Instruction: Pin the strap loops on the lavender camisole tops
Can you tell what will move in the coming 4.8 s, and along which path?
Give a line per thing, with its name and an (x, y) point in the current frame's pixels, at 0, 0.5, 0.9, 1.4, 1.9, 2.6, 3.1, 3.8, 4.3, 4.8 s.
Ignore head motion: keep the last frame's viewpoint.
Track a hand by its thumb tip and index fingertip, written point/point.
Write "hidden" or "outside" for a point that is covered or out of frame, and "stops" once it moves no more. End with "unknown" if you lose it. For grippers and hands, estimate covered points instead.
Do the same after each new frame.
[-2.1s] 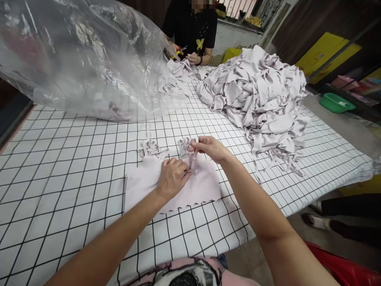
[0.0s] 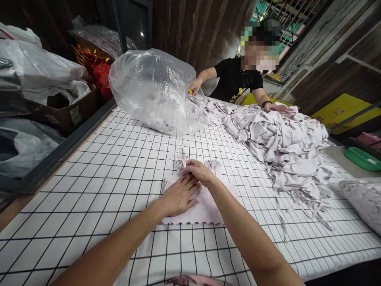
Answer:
lavender camisole top: (198, 199) (199, 199) (199, 201) (200, 197) (201, 197) (207, 195) (204, 195) stops
left hand: (200, 201)/(204, 184) (199, 202)/(203, 186) (198, 201)/(205, 188) (196, 200)/(204, 187) (199, 202)/(203, 185) (190, 195)/(190, 191) (190, 213)/(190, 197) (189, 212)/(190, 195) (190, 214)/(190, 197) (189, 209)/(193, 200)
right hand: (184, 169)/(186, 166) (195, 152)/(194, 159) (212, 185)/(204, 197) (192, 199)/(198, 203) (213, 238)/(216, 249) (214, 271)/(210, 264) outside outside outside (195, 214)/(199, 216)

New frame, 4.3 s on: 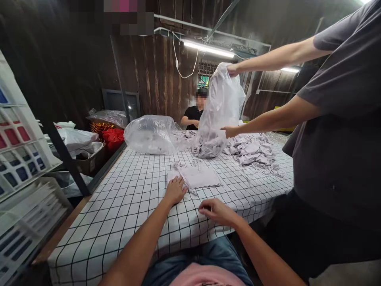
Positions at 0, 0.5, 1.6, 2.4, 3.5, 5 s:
lavender camisole top: (193, 176) (193, 178) (191, 180) (193, 181) (192, 184) (192, 184)
left hand: (187, 188)/(185, 180) (185, 182)/(187, 180) (183, 165)/(181, 165) (184, 171)/(186, 172) (184, 176)/(182, 178) (184, 176)/(182, 178)
right hand: (201, 211)/(201, 214) (188, 180)/(192, 184) (190, 166)/(190, 170) (184, 167)/(183, 169) (183, 170)/(184, 173) (184, 171)/(185, 173)

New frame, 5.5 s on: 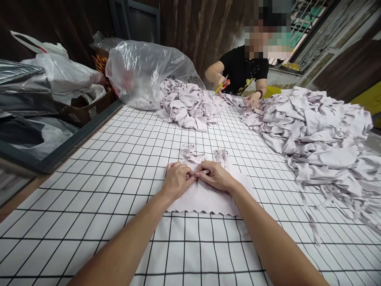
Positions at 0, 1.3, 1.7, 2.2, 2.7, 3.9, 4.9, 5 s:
left hand: (196, 177)/(194, 179) (194, 177)/(192, 180) (193, 177)/(192, 181) (194, 178)/(193, 180) (194, 177)/(191, 180) (200, 180)/(205, 183) (200, 180)/(206, 182) (200, 180)/(208, 179)
right hand: (199, 174)/(198, 176) (198, 175)/(198, 176) (198, 174)/(197, 177) (199, 174)/(199, 178) (202, 172)/(203, 176) (195, 141)/(198, 143) (187, 139)/(186, 134) (184, 144)/(184, 138)

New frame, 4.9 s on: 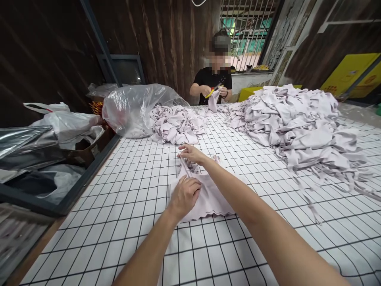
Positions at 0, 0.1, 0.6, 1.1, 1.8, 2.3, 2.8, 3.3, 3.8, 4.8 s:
lavender camisole top: hidden hidden hidden (327, 155) (222, 267) (239, 281) (193, 265) (207, 263) (207, 263) (225, 246)
left hand: (197, 189)/(203, 190) (197, 189)/(204, 186) (198, 192)/(200, 178) (199, 188)/(199, 174) (184, 231)/(181, 214) (231, 241)/(229, 238) (166, 248)/(159, 218) (151, 257)/(164, 242) (164, 263)/(177, 247) (210, 200)/(214, 179)
right hand: (180, 155)/(179, 151) (179, 160)/(178, 155) (221, 175)/(217, 167) (309, 168)/(303, 170) (251, 260)/(246, 241) (238, 222)/(239, 218) outside/(233, 271) (251, 235)/(254, 242) (244, 240)/(240, 234) (236, 199)/(228, 191)

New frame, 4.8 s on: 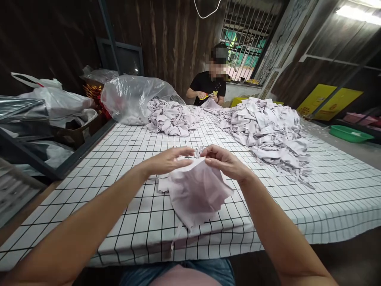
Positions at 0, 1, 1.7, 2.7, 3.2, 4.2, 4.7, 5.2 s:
lavender camisole top: (198, 191) (185, 148) (192, 153) (189, 172) (190, 173) (191, 174) (192, 175) (194, 173)
left hand: (192, 162)/(197, 154) (153, 129)/(146, 133) (168, 142)/(164, 140) (171, 170)/(161, 169) (169, 171)/(161, 168) (212, 170)/(215, 165) (205, 166)/(206, 160) (201, 166)/(206, 160)
right hand: (208, 160)/(204, 157) (229, 140)/(233, 144) unknown

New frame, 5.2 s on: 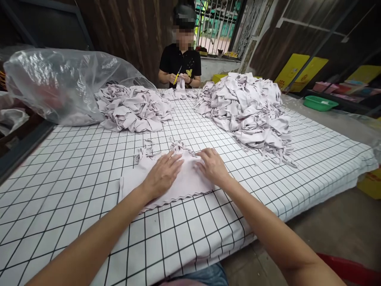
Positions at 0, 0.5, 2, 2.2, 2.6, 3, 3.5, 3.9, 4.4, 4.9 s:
lavender camisole top: (170, 181) (165, 182) (164, 182) (165, 182) (163, 182) (159, 182) (160, 182) (161, 181) stops
left hand: (178, 171)/(183, 161) (140, 172)/(136, 162) (194, 173)/(196, 164) (194, 173)/(196, 162) (194, 173)/(197, 163) (194, 174)/(196, 163) (193, 173)/(196, 158) stops
right hand: (196, 164)/(195, 157) (189, 171)/(187, 159) (180, 148)/(184, 150) (183, 145)/(183, 147) (184, 131)/(184, 131) (209, 183)/(197, 177) (193, 171)/(202, 174) (219, 188)/(217, 192) (226, 197)/(221, 195) (221, 184)/(219, 184)

